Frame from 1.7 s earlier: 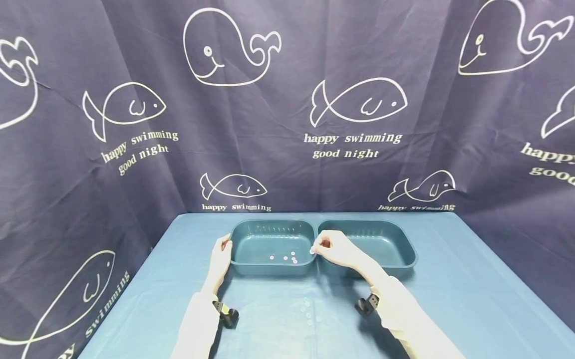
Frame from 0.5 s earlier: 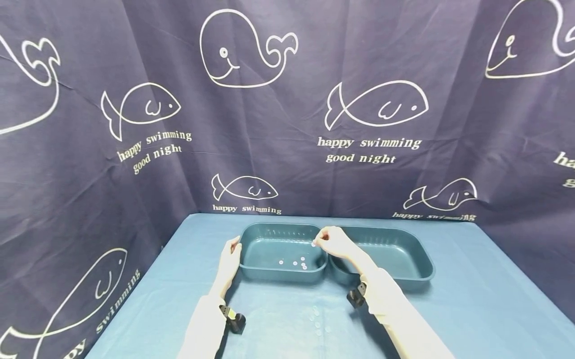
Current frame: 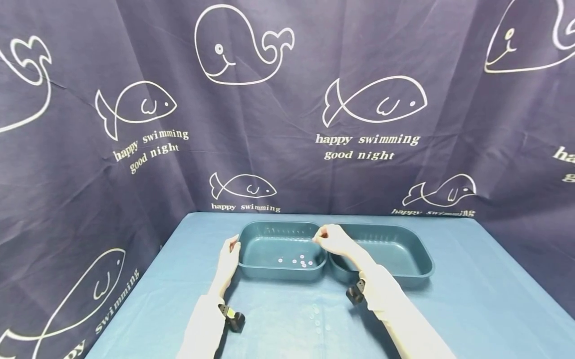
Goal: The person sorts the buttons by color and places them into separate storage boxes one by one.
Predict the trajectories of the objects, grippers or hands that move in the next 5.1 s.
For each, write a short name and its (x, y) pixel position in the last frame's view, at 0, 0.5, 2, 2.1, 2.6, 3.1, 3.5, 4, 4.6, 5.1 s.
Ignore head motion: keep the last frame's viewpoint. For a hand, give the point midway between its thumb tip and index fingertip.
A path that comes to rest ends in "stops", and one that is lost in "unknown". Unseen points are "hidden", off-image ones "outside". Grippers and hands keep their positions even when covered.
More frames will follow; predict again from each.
right hand: (321, 242) (321, 241) (327, 266) (327, 269) (327, 285) (329, 294) (330, 304) (331, 319) (334, 329) (333, 332)

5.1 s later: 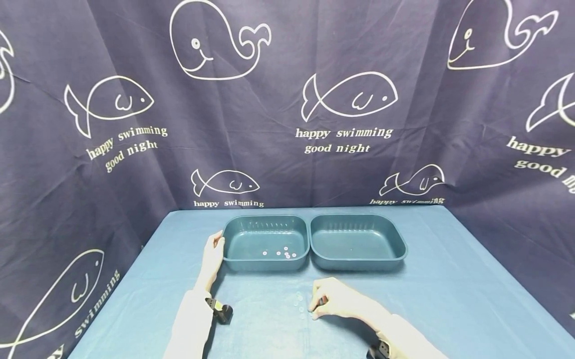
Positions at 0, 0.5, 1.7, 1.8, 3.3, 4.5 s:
small light blue button: (311, 313) (311, 313) (311, 309) (312, 305) (324, 258) (339, 243)
right hand: (316, 317) (318, 318) (315, 310) (316, 308) (328, 257) (343, 243)

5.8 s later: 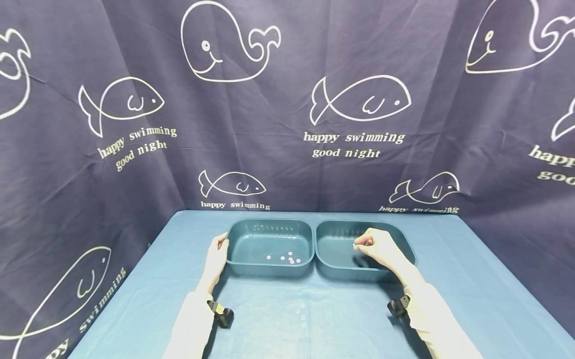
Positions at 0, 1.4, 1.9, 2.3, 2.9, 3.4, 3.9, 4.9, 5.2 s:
small light blue button: (355, 247) (351, 260) stops
right hand: (362, 247) (351, 251) (334, 262) (320, 276) (306, 293) (306, 300) (310, 307) stops

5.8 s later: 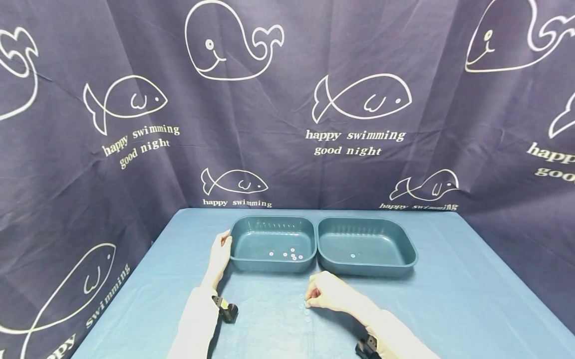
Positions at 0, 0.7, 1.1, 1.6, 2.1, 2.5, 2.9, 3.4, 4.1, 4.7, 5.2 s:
small light blue button: (306, 303) (306, 299) (307, 294) (313, 280) (324, 264) (330, 258) (333, 254) (340, 250) (351, 244) (361, 245) (364, 245)
right hand: (312, 306) (312, 301) (312, 294) (319, 281) (329, 265) (335, 258) (338, 255) (345, 250) (357, 245) (367, 245) (371, 246)

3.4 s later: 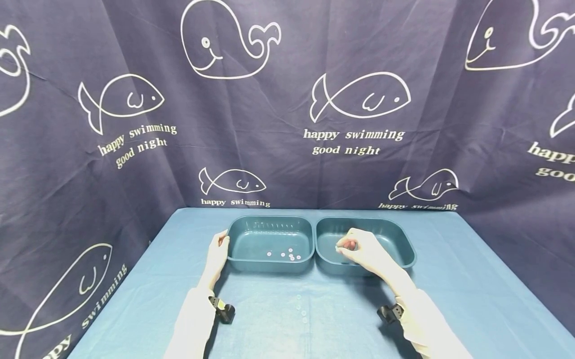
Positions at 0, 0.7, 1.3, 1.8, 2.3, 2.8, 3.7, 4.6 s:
small light blue button: (338, 250) (349, 245) (359, 246) (362, 246) (364, 247) (358, 256) stops
right hand: (343, 250) (355, 246) (365, 246) (369, 246) (370, 245) (370, 246) (342, 249) (310, 270)

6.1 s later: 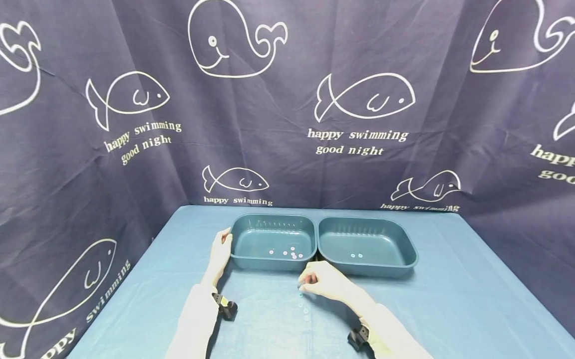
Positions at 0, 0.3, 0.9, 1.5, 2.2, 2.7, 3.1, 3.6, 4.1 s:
small light blue button: (301, 296) (301, 296) (301, 296) (301, 296) (300, 295) (301, 289) (306, 278) (313, 267) (319, 258)
right hand: (305, 288) (307, 296) (307, 298) (307, 299) (305, 296) (306, 290) (311, 278) (317, 268) (323, 258)

